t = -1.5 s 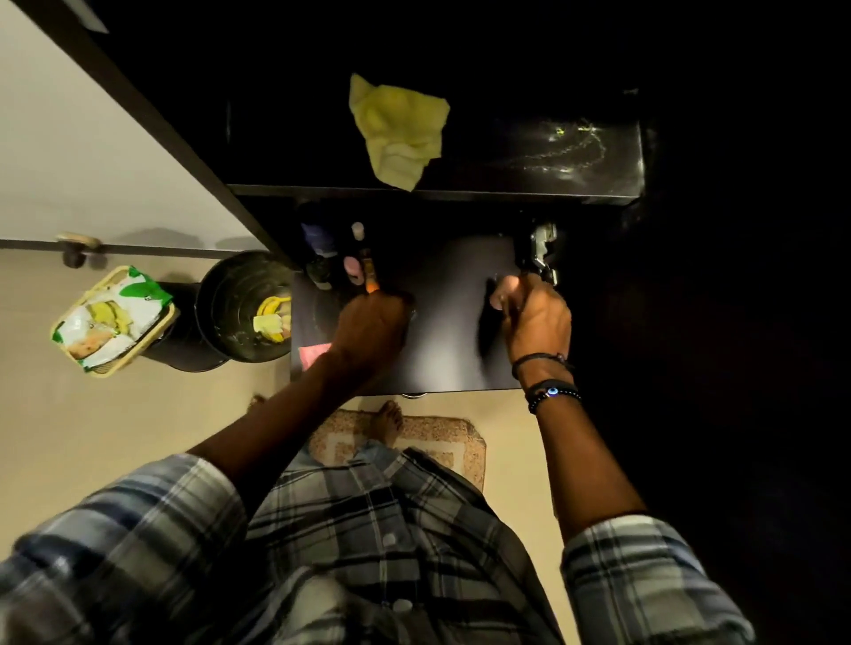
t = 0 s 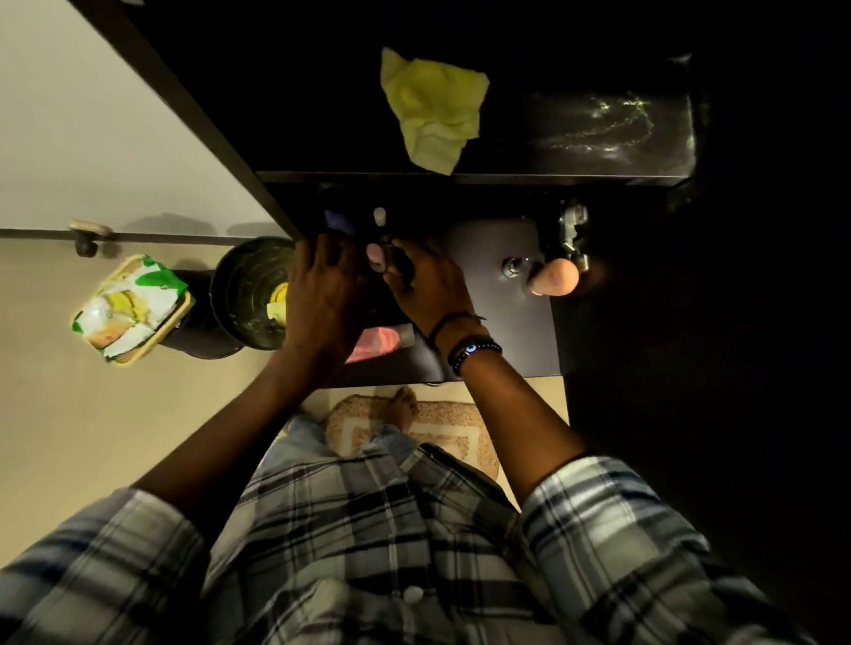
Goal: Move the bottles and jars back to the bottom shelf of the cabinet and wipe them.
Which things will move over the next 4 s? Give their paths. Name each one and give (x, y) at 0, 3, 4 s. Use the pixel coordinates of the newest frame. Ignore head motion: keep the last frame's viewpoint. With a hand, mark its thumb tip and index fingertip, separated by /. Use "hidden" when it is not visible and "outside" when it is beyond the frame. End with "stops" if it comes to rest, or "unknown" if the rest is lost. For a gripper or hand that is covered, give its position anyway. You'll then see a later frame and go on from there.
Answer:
small orange-capped tube: hidden (515, 322) (552, 303)
pink-capped bottle: (378, 258) (546, 236) (546, 236)
small white-capped bottle: (380, 221) hidden (501, 241)
left hand: (372, 281)/(366, 242) (409, 230)/(404, 223) (501, 241)/(500, 226)
right hand: (390, 270)/(396, 243) (518, 327)/(525, 324) (565, 301)/(572, 304)

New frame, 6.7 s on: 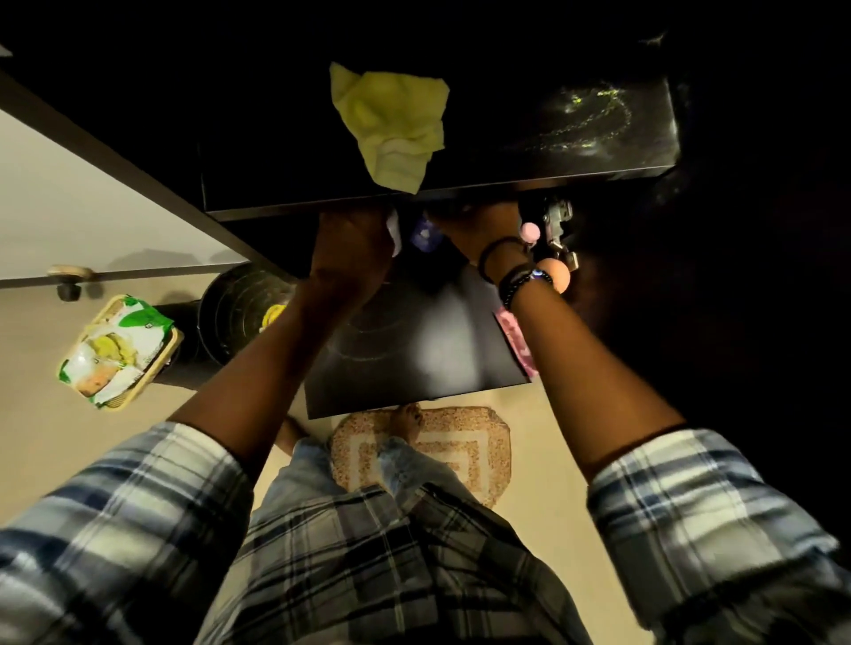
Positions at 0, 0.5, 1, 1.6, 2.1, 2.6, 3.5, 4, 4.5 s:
yellow rag: (392, 124) (392, 124) (392, 124) (372, 109) (402, 332) (399, 218) (364, 246) (427, 286) (448, 359)

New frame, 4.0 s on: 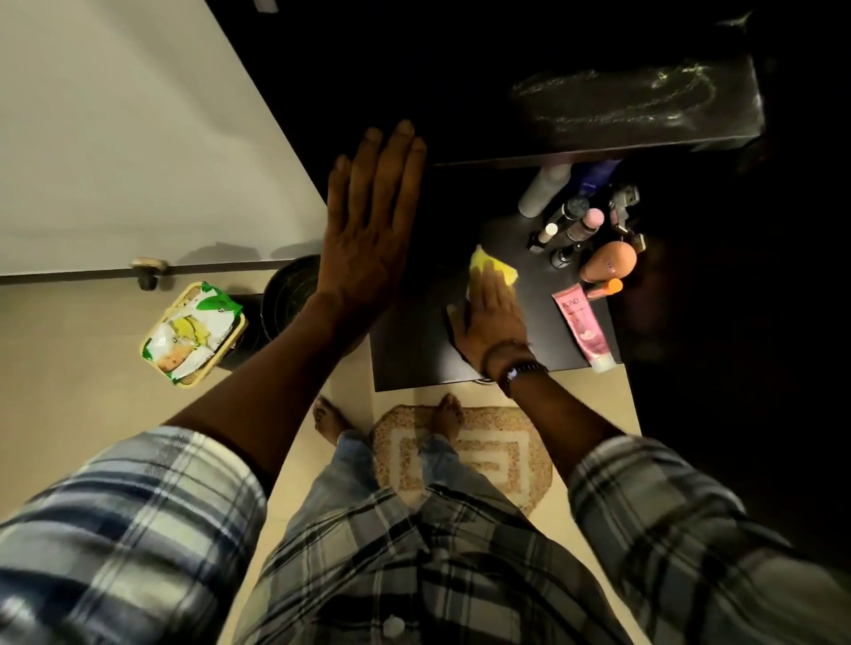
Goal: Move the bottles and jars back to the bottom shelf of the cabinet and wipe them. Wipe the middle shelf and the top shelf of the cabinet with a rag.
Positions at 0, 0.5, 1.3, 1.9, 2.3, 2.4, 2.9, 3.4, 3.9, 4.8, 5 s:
yellow rag: (491, 269) (509, 340) (522, 307) (479, 204) (406, 242) (402, 274) (380, 323) (514, 268) (403, 296) (653, 90) (476, 107)
left hand: (404, 201)/(407, 144) (383, 203)/(409, 146) (389, 195)/(403, 141) (384, 202)/(407, 141) (388, 197)/(404, 140) (382, 198)/(404, 141) (400, 192)/(403, 140) (401, 201)/(401, 140) (381, 228)/(407, 131) (336, 181)/(382, 86) (316, 137)/(306, 92)
right hand: (454, 308)/(479, 275) (480, 388)/(496, 350) (483, 347)/(510, 313) (446, 228)/(463, 201) (392, 280)/(387, 257) (392, 320)/(387, 301) (395, 371)/(387, 346) (501, 307)/(505, 279) (403, 301)/(402, 284) (664, 111)/(668, 87) (449, 144)/(463, 96)

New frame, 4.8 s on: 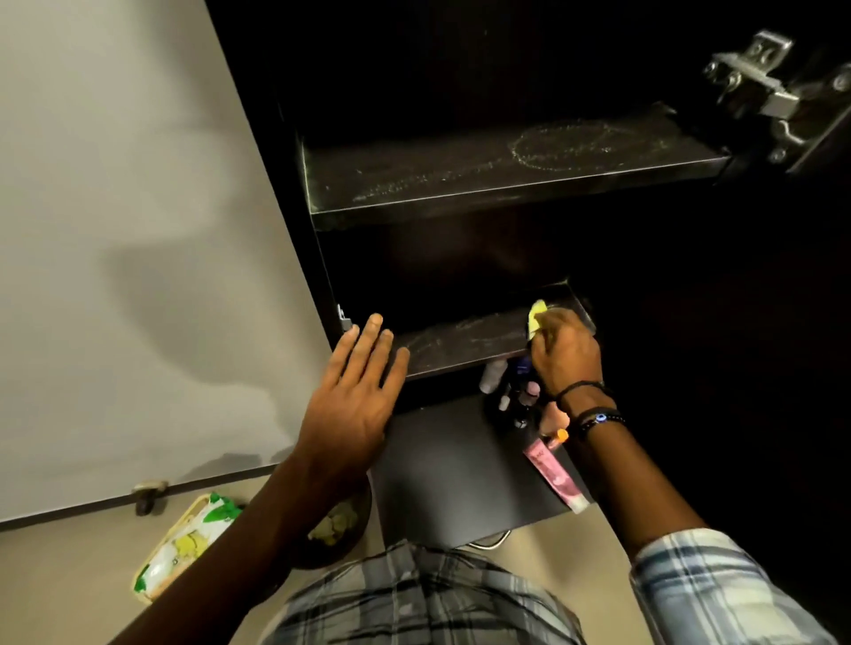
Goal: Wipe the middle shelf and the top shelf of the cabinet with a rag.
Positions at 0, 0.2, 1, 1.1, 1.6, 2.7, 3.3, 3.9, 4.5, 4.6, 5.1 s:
yellow rag: (537, 317) (438, 336) (391, 340) (386, 345) (520, 306) (398, 346) (488, 315) (509, 313) (402, 364) (439, 357) (490, 325)
left hand: (372, 393)/(394, 346) (364, 374)/(354, 352) (385, 393)/(378, 348) (385, 390)/(384, 340) (394, 382)/(397, 333) (382, 355)/(382, 312) (369, 358)/(359, 337) (365, 365)/(356, 344) (376, 359)/(368, 354) (367, 362)/(362, 356) (364, 371)/(364, 355)
right hand: (539, 332)/(539, 320) (429, 364)/(432, 338) (388, 375)/(381, 340) (366, 394)/(365, 352) (486, 328)/(499, 307) (378, 378)/(374, 349) (477, 335)/(481, 321) (515, 312)/(516, 307) (384, 405)/(378, 373) (423, 388)/(423, 361) (495, 349)/(490, 316)

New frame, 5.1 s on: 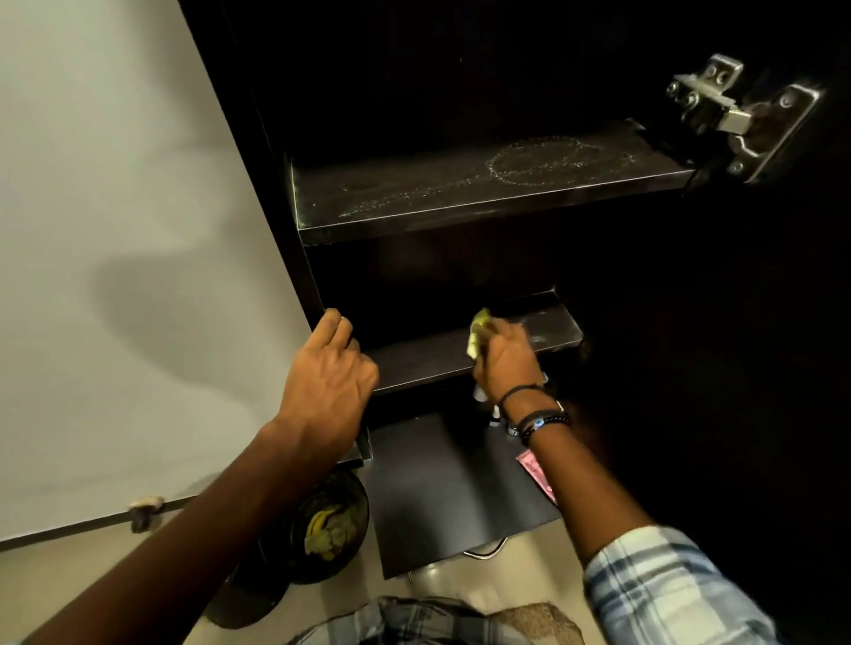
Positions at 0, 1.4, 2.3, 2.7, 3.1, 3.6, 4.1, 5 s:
yellow rag: (479, 332) (423, 170) (452, 163) (464, 160) (383, 165) (585, 150) (373, 156) (444, 172)
left hand: (353, 379)/(353, 364) (289, 198)/(321, 112) (260, 185)/(306, 136) (250, 184)/(283, 213) (334, 158)/(358, 168) (429, 185)/(406, 210) (251, 114)/(254, 105) (323, 239)/(352, 144)
right hand: (484, 356)/(479, 324) (440, 205)/(422, 182) (320, 182)/(301, 174) (484, 160)/(458, 144) (358, 222)/(337, 228) (598, 155)/(593, 176) (394, 166)/(366, 148) (460, 202)/(442, 187)

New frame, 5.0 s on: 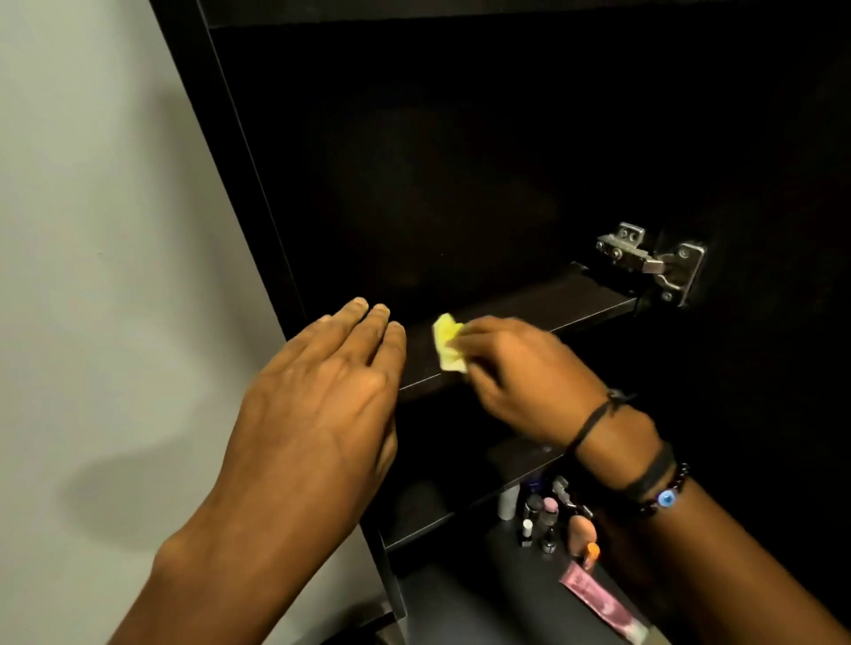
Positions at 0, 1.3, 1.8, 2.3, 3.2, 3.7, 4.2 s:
yellow rag: (448, 342) (544, 327) (465, 257) outside outside outside outside
left hand: (372, 425)/(383, 346) (362, 434)/(387, 360) (360, 311)/(397, 233) (269, 15)/outside outside outside outside
right hand: (467, 364)/(448, 351) (545, 339)/(543, 327) (474, 269)/(465, 252) outside outside outside outside

